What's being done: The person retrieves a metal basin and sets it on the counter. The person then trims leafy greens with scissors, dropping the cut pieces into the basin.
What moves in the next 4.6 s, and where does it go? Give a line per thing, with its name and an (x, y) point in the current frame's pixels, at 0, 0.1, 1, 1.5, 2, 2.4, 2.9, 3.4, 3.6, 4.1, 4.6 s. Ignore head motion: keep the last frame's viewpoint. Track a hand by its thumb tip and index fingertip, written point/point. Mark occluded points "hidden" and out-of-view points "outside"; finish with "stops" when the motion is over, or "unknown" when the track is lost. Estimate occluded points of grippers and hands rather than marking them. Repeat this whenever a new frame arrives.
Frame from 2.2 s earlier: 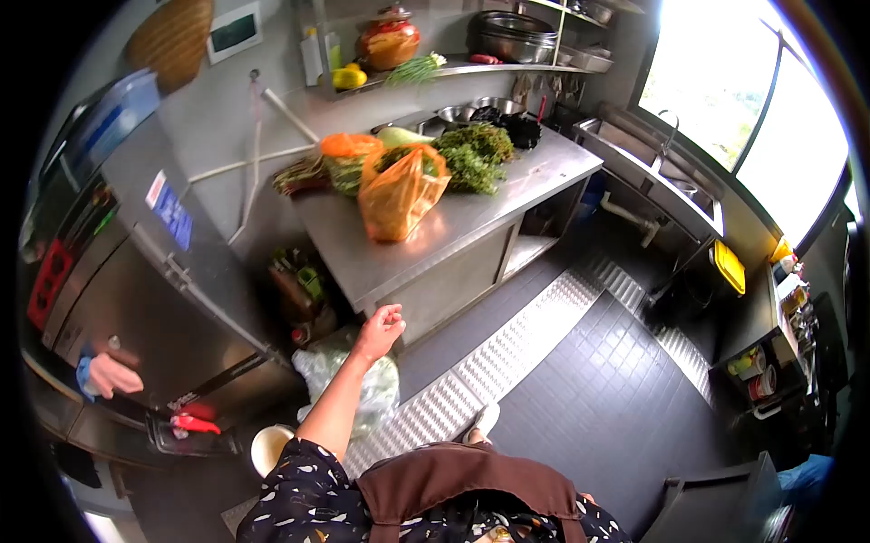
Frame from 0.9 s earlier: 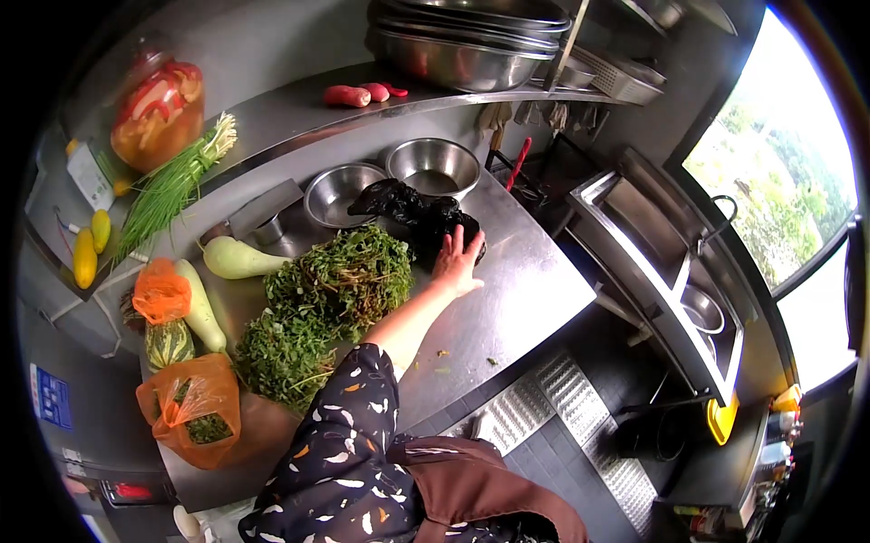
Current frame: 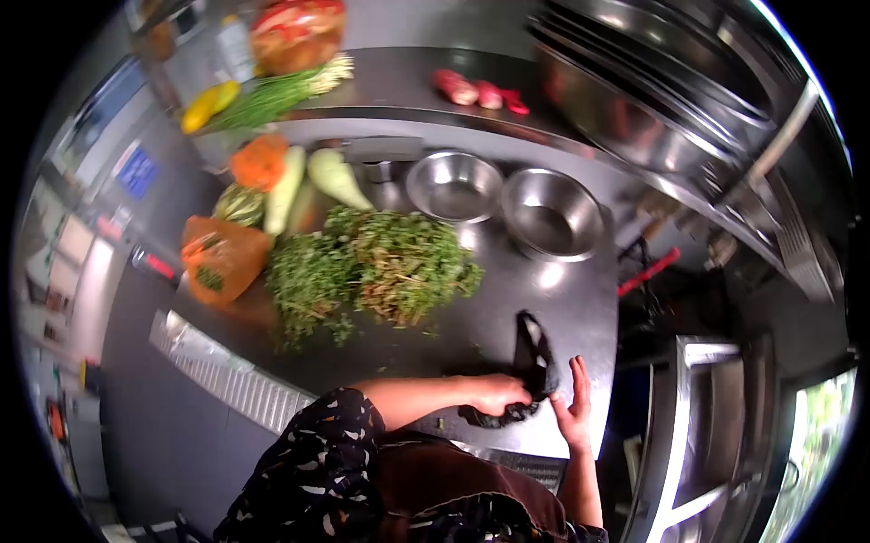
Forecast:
black plastic bag: (527, 380) (525, 380) (251, 295) (258, 159) (304, 136) stops
bundle of leafy greens with reddish stems: (408, 265) (408, 265) (408, 265) (408, 265) (408, 265) (402, 256) (382, 278) (380, 286) stops
large steel basin: (666, 48) (666, 48) (666, 48) (666, 48) (666, 48) (666, 48) (666, 48) (666, 48) (666, 48) (666, 48) (662, 26)
left hand: (501, 409)/(520, 407) (510, 406)/(530, 390) (214, 316)/(204, 310) (267, 195)/(251, 167) (408, 306)/(431, 257) (407, 288)/(427, 276) (360, 339)/(374, 325) (407, 377)/(423, 361) (407, 381)/(422, 360) (444, 385)/(439, 365) (489, 375)/(487, 351)
right hand: (550, 395)/(574, 362) (550, 378)/(543, 351) (268, 362)/(275, 334) (339, 363)/(344, 352) (380, 391)/(385, 382) (409, 409)/(415, 401) (443, 393)/(453, 383) (405, 370)/(410, 355) (449, 384)/(453, 370) (584, 370)/(578, 371) (744, 108)/(753, 82)

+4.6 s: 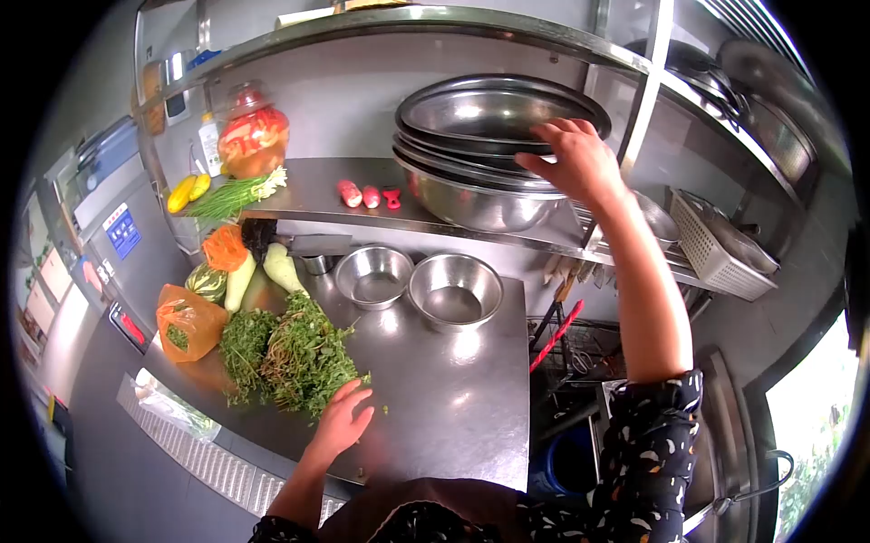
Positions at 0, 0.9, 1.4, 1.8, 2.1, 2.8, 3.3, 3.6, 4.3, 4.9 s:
bundle of leafy greens with reddish stems: (307, 356) (307, 356) (307, 356) (307, 356) (307, 356) (307, 356) (307, 356) (307, 356) (316, 361) (326, 345)
large steel basin: (500, 136) (396, 132) (258, 311) (267, 312) (256, 333) (429, 379) (461, 399) stops
large steel basin: (500, 113) (403, 92) (286, 308) (285, 311) (321, 285) (479, 140) (491, 151) stops
left hand: (370, 412)/(368, 393) (226, 348)/(241, 345) (192, 372)/(199, 357) (186, 372)/(193, 361) (193, 371)/(196, 360) (351, 393)/(358, 391) (396, 407)/(399, 402) (381, 397)/(382, 404) (300, 340)/(285, 313) (316, 374)/(308, 336)
right hand: (529, 158)/(544, 130) (492, 86)/(527, 74) (333, 369)/(322, 327) (347, 362)/(336, 336) (364, 338)/(366, 300) (493, 140)/(522, 129) (521, 213)/(530, 190) (484, 400)/(495, 391) (515, 472)/(531, 462) (597, 346)/(597, 349)

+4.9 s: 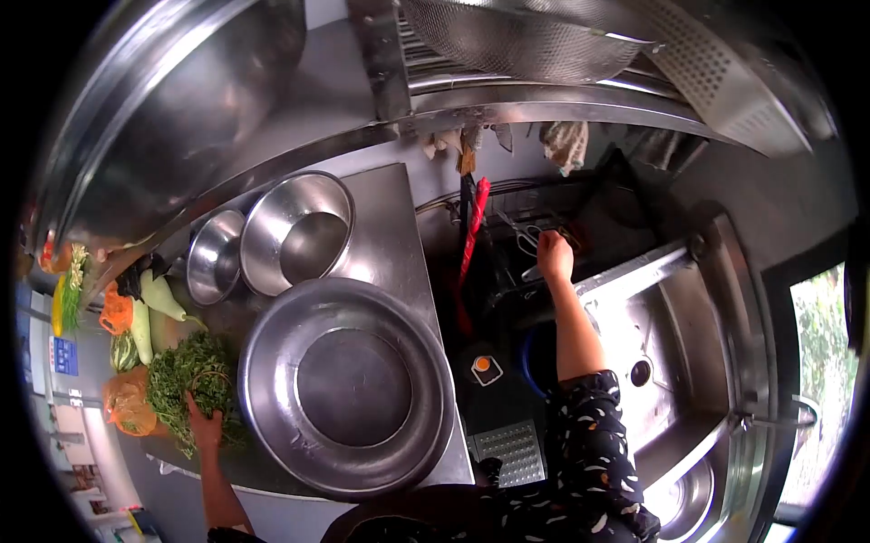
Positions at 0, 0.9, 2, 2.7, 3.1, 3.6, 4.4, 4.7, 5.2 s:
bundle of leafy greens with reddish stems: (197, 384) (198, 374) (186, 377) (179, 386) (188, 378) stops
kitchen scissors: (527, 238) (516, 241) (321, 513) (209, 454) (191, 447) (185, 439) (227, 470) (251, 477) (245, 476)
long green leaf strip: hidden hidden hidden hidden hidden hidden (67, 438) (134, 313) (134, 318)
left hand: (210, 412)/(180, 385) (230, 418)/(195, 391) (180, 392)/(157, 374) (160, 391)/(158, 384) (165, 406)/(162, 404) (157, 401)/(157, 399) (98, 379)/(92, 378) (214, 315)/(196, 265) (224, 323)/(211, 306)
right hand: (541, 235)/(543, 237) (514, 252)/(521, 248) (285, 529)/(316, 504) (203, 477)/(204, 451) (186, 462)/(193, 457) (180, 458)/(185, 451) (214, 491)/(220, 469) (241, 505)/(246, 482) (225, 502)/(240, 474)

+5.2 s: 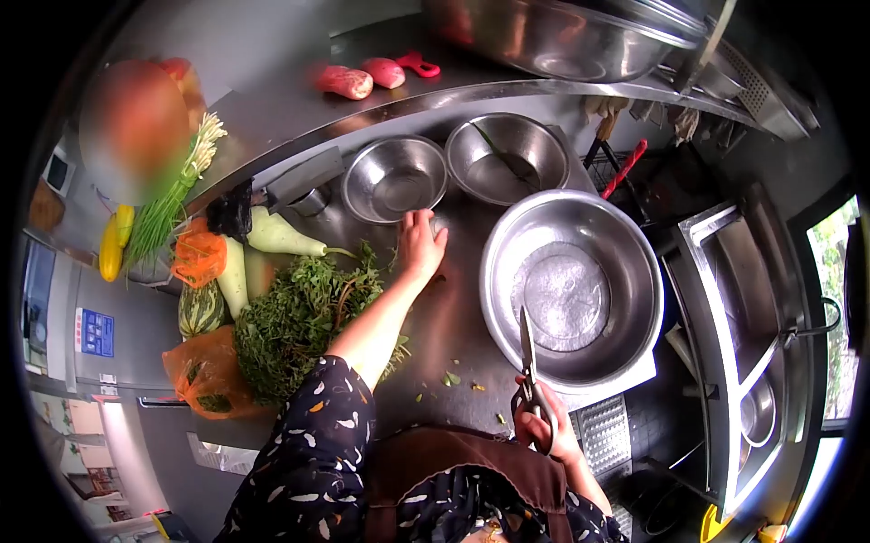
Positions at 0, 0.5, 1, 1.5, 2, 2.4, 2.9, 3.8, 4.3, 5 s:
bundle of leafy greens with reddish stems: (340, 310) (340, 310) (340, 310) (340, 310) (340, 310) (340, 310) (340, 310) (330, 329) (338, 331) (338, 331)
kitchen scissors: (530, 377) (503, 371) (509, 377) (528, 386) (524, 361) (512, 365) (468, 384) (431, 408) (439, 410) (470, 405)
small shallow steel bowl: (394, 179) (386, 212) (282, 150) (283, 57) (278, 65) stops
medium steel bowl: (507, 159) (507, 159) (507, 159) (507, 159) (507, 157) (469, 183) (419, 228) stops
leafy green sprig: hidden hidden hidden hidden hidden hidden hidden hidden (337, 307) (303, 286)
left hand: (442, 231)/(429, 211) (373, 243)/(375, 240) (185, 290)/(175, 275) (253, 85)/(252, 72) (476, 214)/(486, 178) (446, 240)/(446, 234) (340, 283)/(345, 267) (328, 354)/(311, 325) (326, 311)/(321, 308) (267, 298)/(273, 288)
right hand: (522, 416)/(520, 381) (496, 409)/(494, 373) (503, 416)/(500, 376) (518, 428)/(516, 387) (512, 400)/(515, 362) (500, 398)/(509, 356) (461, 425)/(465, 382) (429, 444)/(430, 406) (441, 449)/(438, 410) (467, 449)/(459, 403)

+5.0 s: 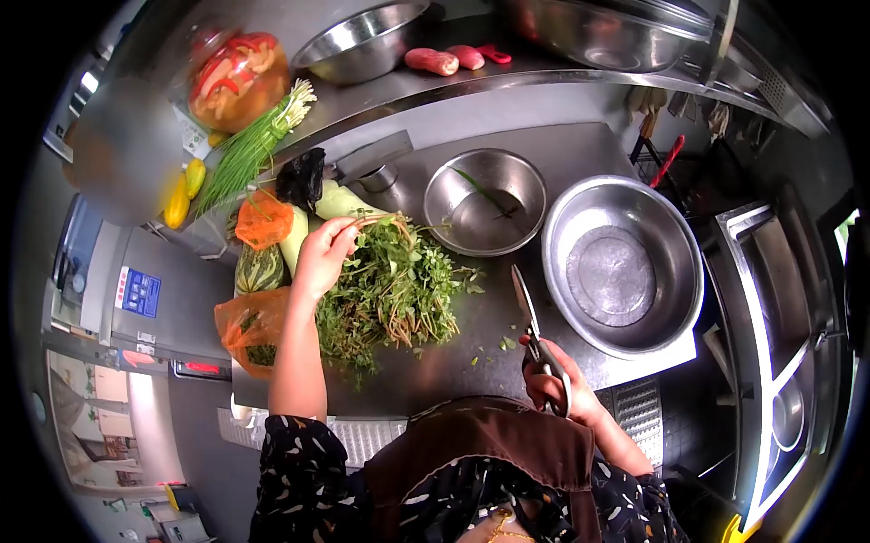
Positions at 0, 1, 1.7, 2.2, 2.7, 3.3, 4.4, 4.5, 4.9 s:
kitchen scissors: (536, 339) (633, 316) (634, 326) (608, 337) (570, 319) (599, 316) (544, 333) (535, 335) (526, 336)
leafy green sprig: (387, 225) (591, 252) (576, 251) (507, 200) (501, 203) (573, 223) (469, 219) stops
left hand: (352, 233)/(358, 227) (605, 248)/(608, 243) (593, 242)/(606, 242) (517, 183)/(522, 179) (497, 172)/(504, 182) (587, 215)/(602, 220) (414, 275)/(413, 271) (452, 302)/(452, 297) (466, 305)/(461, 306)
right hand: (532, 382)/(525, 339) (632, 334)/(616, 310) (634, 330)/(616, 324) (599, 358)/(590, 337) (561, 339)/(552, 319) (595, 325)/(581, 312) (540, 358)/(530, 341) (531, 360)/(523, 341) (520, 365)/(516, 344)

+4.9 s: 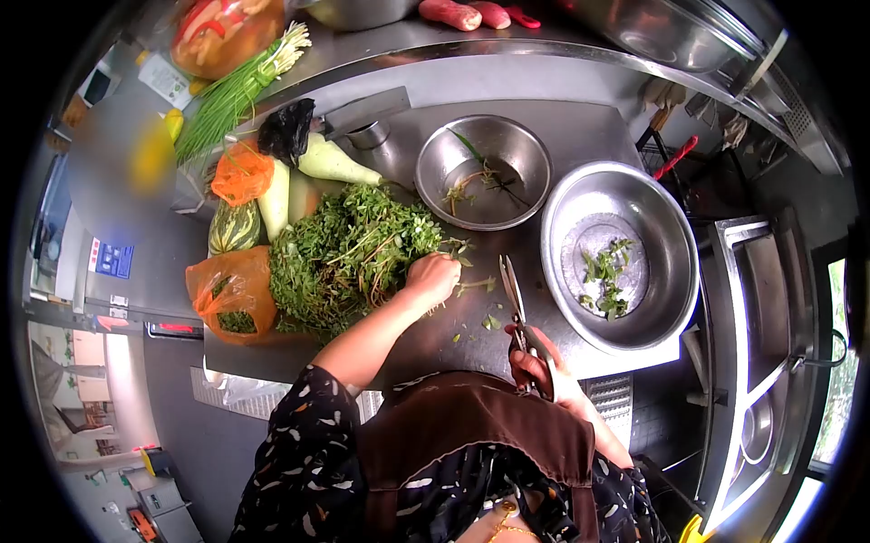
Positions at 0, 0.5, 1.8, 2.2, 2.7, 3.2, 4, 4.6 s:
kitchen scissors: (521, 326) (535, 314) (581, 302) (602, 319) (571, 316) (516, 314) (595, 309) (566, 295)
leafy green sprig: (470, 284) (479, 221) (593, 230) (601, 255) hidden hidden hidden hidden
leafy green sprig: hidden hidden hidden hidden hidden (334, 250) (594, 256) (513, 171)
left hand: (454, 280)/(448, 281) (456, 230)/(460, 227) (568, 220)/(570, 216) (594, 250)/(591, 242) (383, 236)/(372, 225) (307, 259)/(312, 255) (564, 248)/(566, 259) (518, 185)/(519, 181)
right hand: (513, 357)/(508, 332) (519, 342)/(520, 310) (571, 317)/(564, 301) (600, 316)/(585, 315) (564, 332)/(554, 315) (503, 343)/(501, 316) (584, 321)/(577, 308) (570, 302)/(546, 292)

